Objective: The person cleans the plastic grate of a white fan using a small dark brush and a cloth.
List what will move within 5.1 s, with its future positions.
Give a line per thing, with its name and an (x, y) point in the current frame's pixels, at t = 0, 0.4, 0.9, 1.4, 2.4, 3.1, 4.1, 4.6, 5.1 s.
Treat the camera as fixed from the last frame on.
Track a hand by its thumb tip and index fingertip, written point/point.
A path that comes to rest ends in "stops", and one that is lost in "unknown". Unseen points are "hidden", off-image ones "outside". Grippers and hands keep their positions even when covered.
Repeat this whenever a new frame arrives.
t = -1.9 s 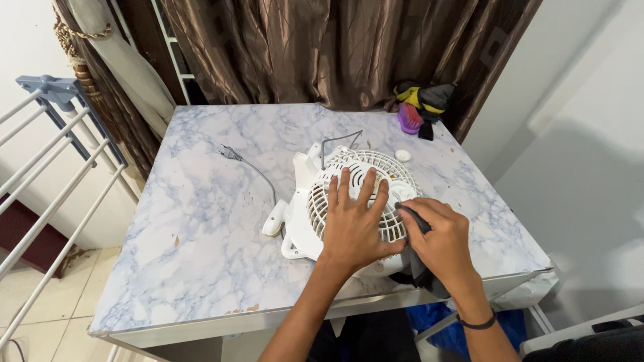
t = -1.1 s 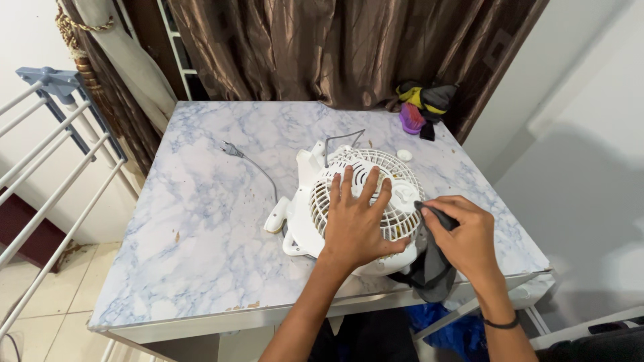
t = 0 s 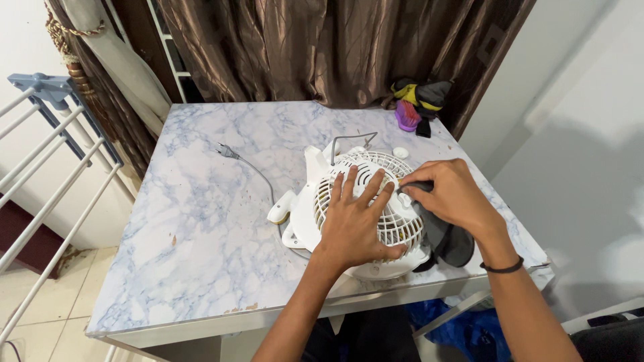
dark gray cloth: (446, 235) (443, 231) (446, 242) (444, 233) (446, 240) (452, 244) (427, 254) (425, 261) (424, 262)
left hand: (402, 252)/(389, 186) (402, 251)/(386, 183) (401, 250)/(389, 186) (402, 250)/(378, 174) (405, 248)/(384, 173) (408, 252)/(385, 189) (411, 237)/(394, 185) stops
right hand: (409, 191)/(403, 180) (404, 191)/(399, 182) (413, 195)/(419, 184) (403, 190)/(396, 184) (418, 197)/(414, 187) (437, 194)/(438, 185) (428, 204)/(431, 196) (424, 213)/(427, 206) (425, 221)/(430, 212)

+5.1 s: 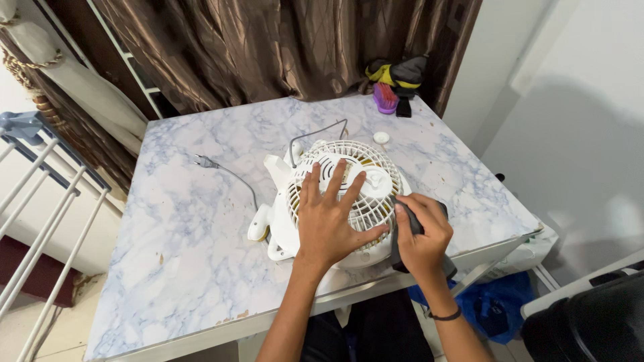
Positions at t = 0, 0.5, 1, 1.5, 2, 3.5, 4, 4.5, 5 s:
dark gray cloth: (401, 247) (404, 248) (400, 246) (402, 248) (399, 247) (397, 253) (396, 252) (392, 258) (390, 261)
right hand: (398, 206)/(402, 196) (402, 206)/(407, 198) (401, 210)/(399, 202) (397, 207)/(399, 197) (392, 202)/(396, 194) (398, 215)/(393, 201) (399, 212)/(395, 199) (394, 217)/(391, 203) (393, 213)/(390, 202)

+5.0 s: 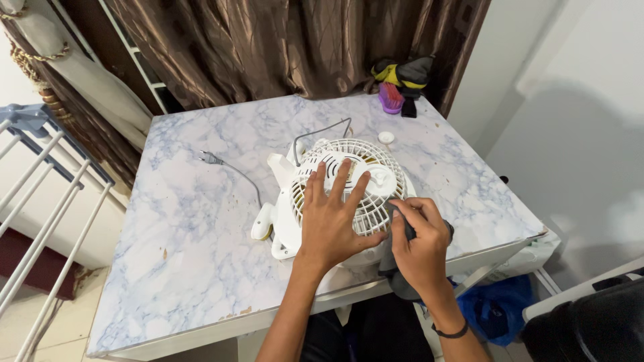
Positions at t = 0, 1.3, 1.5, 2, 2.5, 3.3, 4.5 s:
right hand: (397, 212)/(394, 201) (394, 216)/(390, 203) (397, 222)/(393, 209) (392, 221)/(388, 208) (383, 215)/(389, 206) (385, 218)/(387, 208) (381, 212)/(384, 200)

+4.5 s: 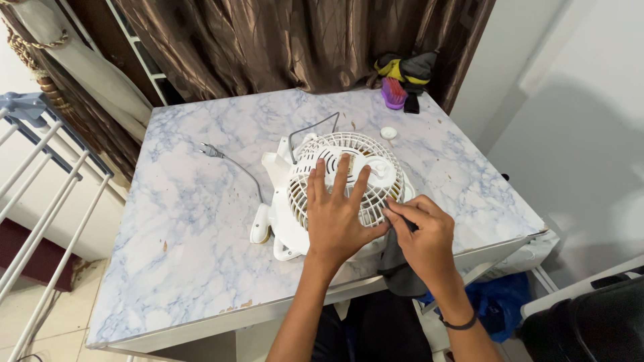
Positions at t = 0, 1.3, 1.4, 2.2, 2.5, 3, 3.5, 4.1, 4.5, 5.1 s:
left hand: (384, 221)/(367, 170) (384, 223)/(367, 168) (382, 221)/(366, 168) (386, 221)/(367, 168) (384, 222)/(367, 169) (387, 215)/(362, 167) (386, 220)/(363, 167) (383, 217)/(363, 167) (377, 221)/(363, 169) (372, 214)/(362, 167)
right hand: (387, 209)/(389, 197) (387, 205)/(389, 196) (388, 208)/(390, 198) (390, 218)/(389, 200) (388, 223)/(385, 201) (393, 249)/(389, 208) (395, 223)/(398, 211) (381, 207)/(386, 202) (381, 208)/(386, 202) (374, 201)/(380, 196)

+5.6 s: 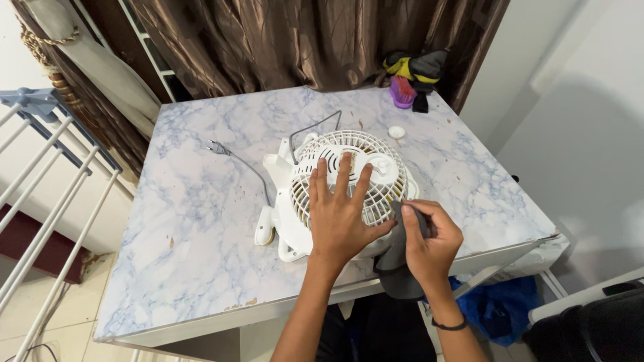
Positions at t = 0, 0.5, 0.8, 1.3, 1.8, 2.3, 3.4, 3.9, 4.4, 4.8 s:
dark gray cloth: (396, 259) (389, 266) (388, 267) (391, 271) (393, 274) (381, 268) (377, 273) (372, 270) stops
left hand: (389, 222)/(368, 168) (385, 215)/(369, 167) (385, 215)/(368, 167) (385, 231)/(371, 169) (387, 232)/(364, 167) (374, 209)/(360, 164) (368, 212)/(360, 167) (365, 208)/(359, 167) (356, 234)/(361, 176) (369, 216)/(357, 172)
right hand: (407, 208)/(407, 204) (384, 206)/(390, 201) (381, 215)/(387, 208) (383, 221)/(388, 213) (390, 232)/(399, 225) (375, 214)/(382, 207) (371, 222)/(379, 215) (366, 212)/(374, 206) (365, 205)/(370, 201) (374, 215)/(382, 210)

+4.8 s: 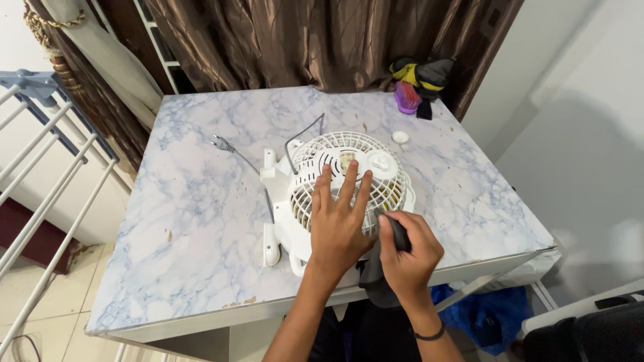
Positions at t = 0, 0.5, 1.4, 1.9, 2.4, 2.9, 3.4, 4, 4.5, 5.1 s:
left hand: (376, 218)/(368, 174) (378, 221)/(368, 174) (362, 216)/(367, 173) (366, 212)/(366, 172) (363, 206)/(364, 171) (362, 206)/(363, 171) (366, 207)/(363, 170) (359, 209)/(362, 171) (367, 217)/(365, 171) (363, 217)/(357, 174)
right hand: (384, 217)/(391, 213) (380, 223)/(389, 217) (384, 205)/(386, 202) (372, 216)/(378, 210) (370, 205)/(375, 198) (372, 203)/(377, 198) (371, 212)/(378, 206) (372, 210)/(377, 204) (382, 203)/(383, 198) (368, 221)/(374, 216)

